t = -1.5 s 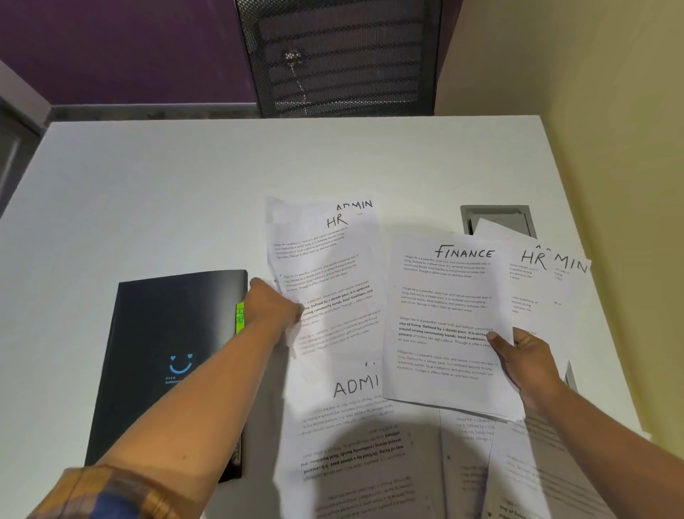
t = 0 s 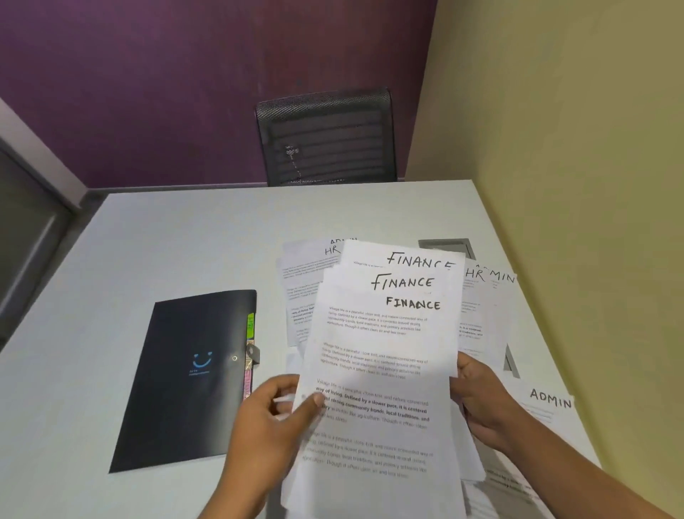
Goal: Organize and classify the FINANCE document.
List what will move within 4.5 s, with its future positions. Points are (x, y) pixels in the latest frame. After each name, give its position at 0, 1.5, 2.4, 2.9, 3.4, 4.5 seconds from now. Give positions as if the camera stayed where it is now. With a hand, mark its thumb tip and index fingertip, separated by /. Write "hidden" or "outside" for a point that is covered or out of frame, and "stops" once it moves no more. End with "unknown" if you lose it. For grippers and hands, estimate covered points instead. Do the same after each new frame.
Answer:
stack of FINANCE sheets: (385, 380) (376, 405) (365, 428) (376, 363) (381, 396) (378, 396)
left hand: (325, 397)/(312, 383) (327, 395)/(328, 378) (288, 383)/(314, 373) (333, 396)/(324, 373) (341, 393)/(344, 377) (330, 411)/(334, 401)
right hand: (423, 384)/(418, 355) (425, 395)/(416, 367) (424, 394)/(412, 408) (411, 404)/(411, 383) (410, 399)/(408, 379) (402, 419)/(412, 408)

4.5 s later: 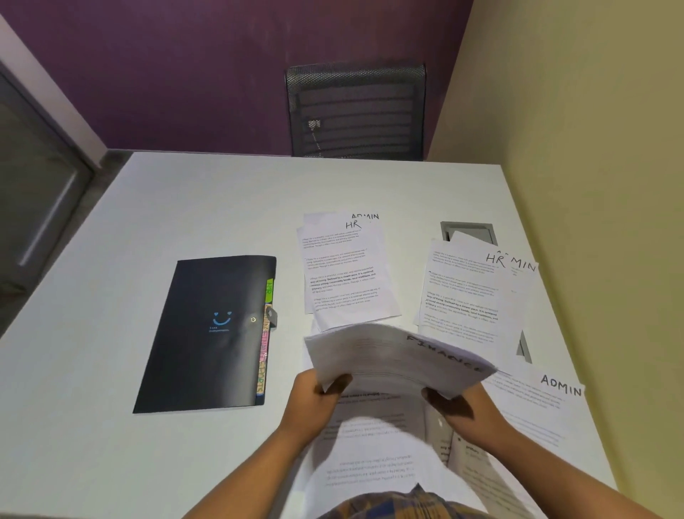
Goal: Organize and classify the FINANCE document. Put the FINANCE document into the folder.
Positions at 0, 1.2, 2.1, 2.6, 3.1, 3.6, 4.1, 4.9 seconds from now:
black expanding folder with smiley: (212, 332) (212, 332) (196, 322) (184, 325) (194, 339) (173, 340) (176, 342) (210, 321)
stack of FINANCE sheets: (395, 364) (369, 363) (369, 365) (358, 340) (358, 337) (317, 312) (282, 313) (267, 313)
left hand: (347, 373)/(352, 363) (277, 387)/(279, 389) (227, 375)/(241, 318) (199, 360)/(196, 350) (198, 399)/(217, 359) (165, 385)/(176, 359) (168, 379)/(179, 366) (218, 351)/(223, 343)
right hand: (417, 387)/(426, 379) (405, 393)/(401, 393) (406, 394)/(396, 393) (397, 364)/(389, 371) (394, 362)/(390, 357) (357, 331)/(347, 334) (322, 328)/(312, 336) (289, 327)/(288, 346)

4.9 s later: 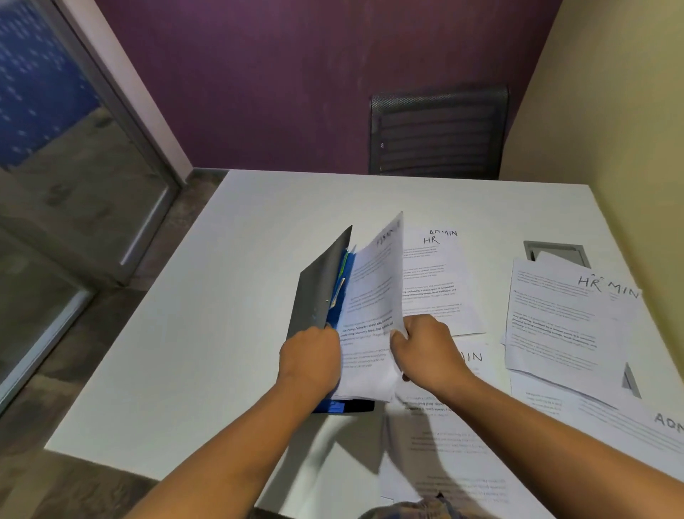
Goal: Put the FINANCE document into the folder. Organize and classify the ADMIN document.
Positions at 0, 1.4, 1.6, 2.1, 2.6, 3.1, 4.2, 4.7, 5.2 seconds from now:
black expanding folder with smiley: (321, 319) (333, 325) (330, 328) (309, 338) stops
stack of FINANCE sheets: (371, 316) (368, 298) (368, 314) hidden hidden hidden hidden hidden hidden
ADMIN sheet: (631, 444) (631, 444) (631, 444) (631, 444) (631, 444) (631, 444) outside outside outside
left hand: (325, 348)/(326, 341) (339, 357)/(338, 341) (352, 362)/(347, 340) (363, 379)/(352, 336) (353, 395)/(336, 359) (423, 432)/(391, 423) (421, 431)/(422, 441) (407, 423)/(417, 444) (389, 420)/(402, 430)
right hand: (396, 330)/(394, 348) (355, 334)/(363, 334) (399, 358)/(402, 364) (529, 477)/(520, 475) (541, 478)/(537, 479) (644, 491)/(641, 487) outside outside outside

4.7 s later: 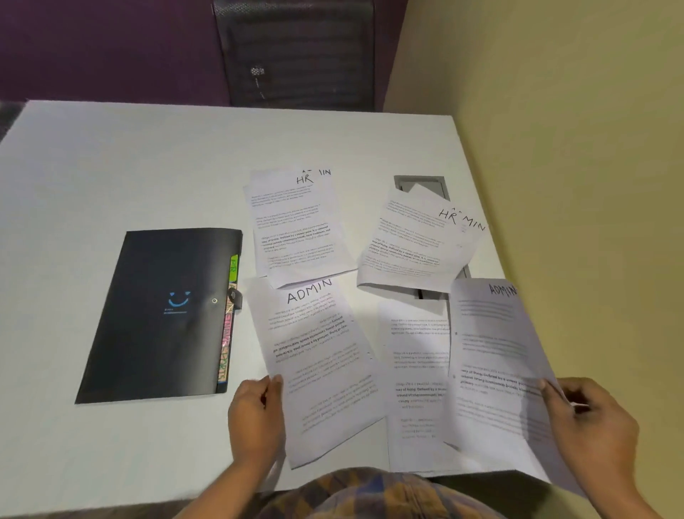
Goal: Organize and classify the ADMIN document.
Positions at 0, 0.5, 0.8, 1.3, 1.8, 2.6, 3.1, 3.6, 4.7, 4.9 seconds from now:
ADMIN sheet: (502, 375) (502, 357) (485, 364) (371, 303) (368, 338) (380, 326) (367, 312) (365, 302) (323, 216) (323, 221)
ADMIN sheet: (318, 366) (307, 365) (294, 375) (266, 315) (274, 302) hidden hidden hidden hidden hidden
ADMIN sheet: (462, 246) (462, 246) (462, 246) (462, 246) (462, 246) (462, 246) (462, 246) (462, 246) (451, 224) (449, 218)
left hand: (274, 378)/(284, 396) (251, 380)/(264, 387) (232, 391)/(240, 384) (262, 349)/(269, 342) (279, 344)/(289, 337) (307, 340)/(307, 337) (313, 318)/(321, 315) (308, 315)/(317, 322) (283, 252)/(289, 249) (284, 256)/(289, 254)
right hand: (539, 382)/(547, 390) (544, 366)/(555, 376) (529, 370)/(540, 366) (421, 295)/(417, 285) (409, 326)/(402, 319) (403, 336)/(411, 321) (402, 323)/(409, 333) (412, 288)/(403, 289) (436, 265)/(437, 263) (439, 248)/(445, 253)

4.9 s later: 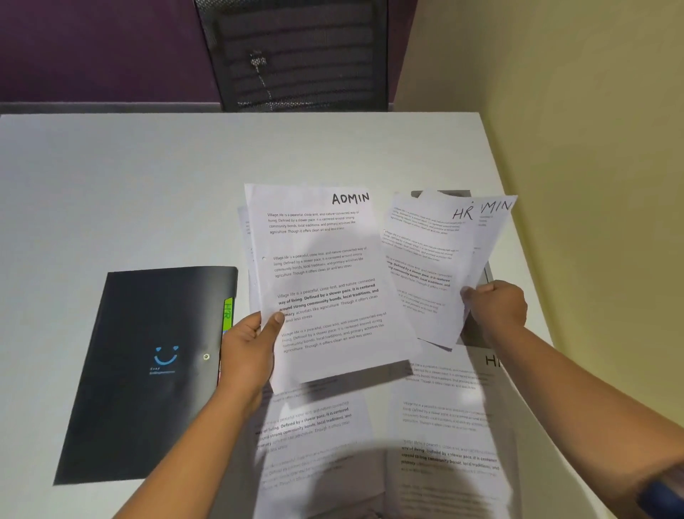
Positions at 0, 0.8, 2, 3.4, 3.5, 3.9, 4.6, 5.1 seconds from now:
ADMIN sheet: (326, 280) (345, 318) (410, 387) (397, 297) (398, 295) (401, 300) (397, 319) (393, 352)
ADMIN sheet: (479, 251) (565, 252) hidden hidden hidden hidden hidden hidden
ADMIN sheet: hidden hidden hidden (293, 249) (292, 250) (295, 255) (239, 215) (402, 427)
HR sheet: (293, 262) (293, 262) (293, 262) (293, 262) (293, 262) (300, 258) (297, 287) (297, 287)
left hand: (281, 315)/(287, 311) (285, 354)/(295, 345) (345, 412)/(337, 389) (274, 279)/(242, 284) (286, 284)/(240, 283) (289, 265)/(283, 269) (196, 239)/(190, 246) (328, 431)/(305, 412)
right hand: (466, 288)/(474, 296) (659, 299)/(662, 295) (437, 395)/(459, 378) (438, 322)/(431, 316) (438, 320)/(432, 312) (439, 326)/(436, 317) (442, 350)/(436, 338) (438, 379)/(432, 376)

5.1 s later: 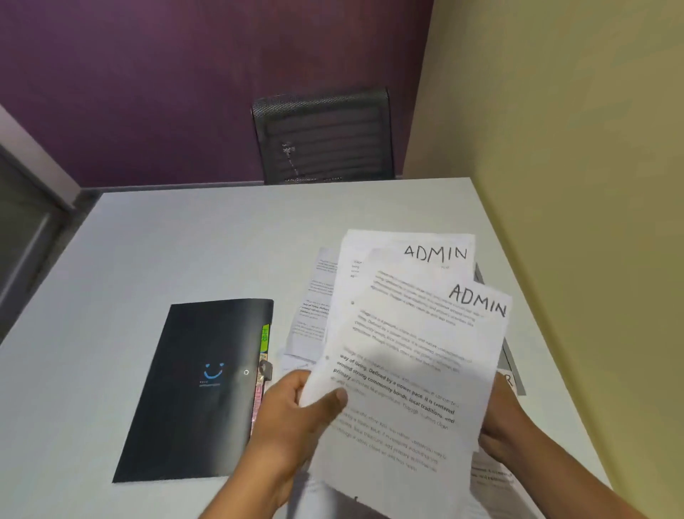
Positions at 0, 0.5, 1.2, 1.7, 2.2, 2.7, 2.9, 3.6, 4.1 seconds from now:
ADMIN sheet: (401, 342) (389, 382) (398, 374) (407, 373) (398, 404) (392, 397) (383, 395) (362, 386) (331, 394)
left hand: (352, 390)/(334, 385) (335, 380)/(343, 365) (336, 400)/(342, 373) (339, 392)/(350, 383) (347, 398)/(354, 386) (340, 397)/(344, 389) (340, 398)/(341, 382) (290, 446)/(300, 444) (279, 462)/(269, 445)
right hand: (441, 372)/(436, 370) (435, 399)/(418, 393) (473, 376)/(456, 406) (440, 401)/(448, 378) (427, 410)/(431, 393) (413, 406)/(422, 391) (400, 414)/(408, 390) (409, 395)/(402, 384) (374, 410)/(368, 410)

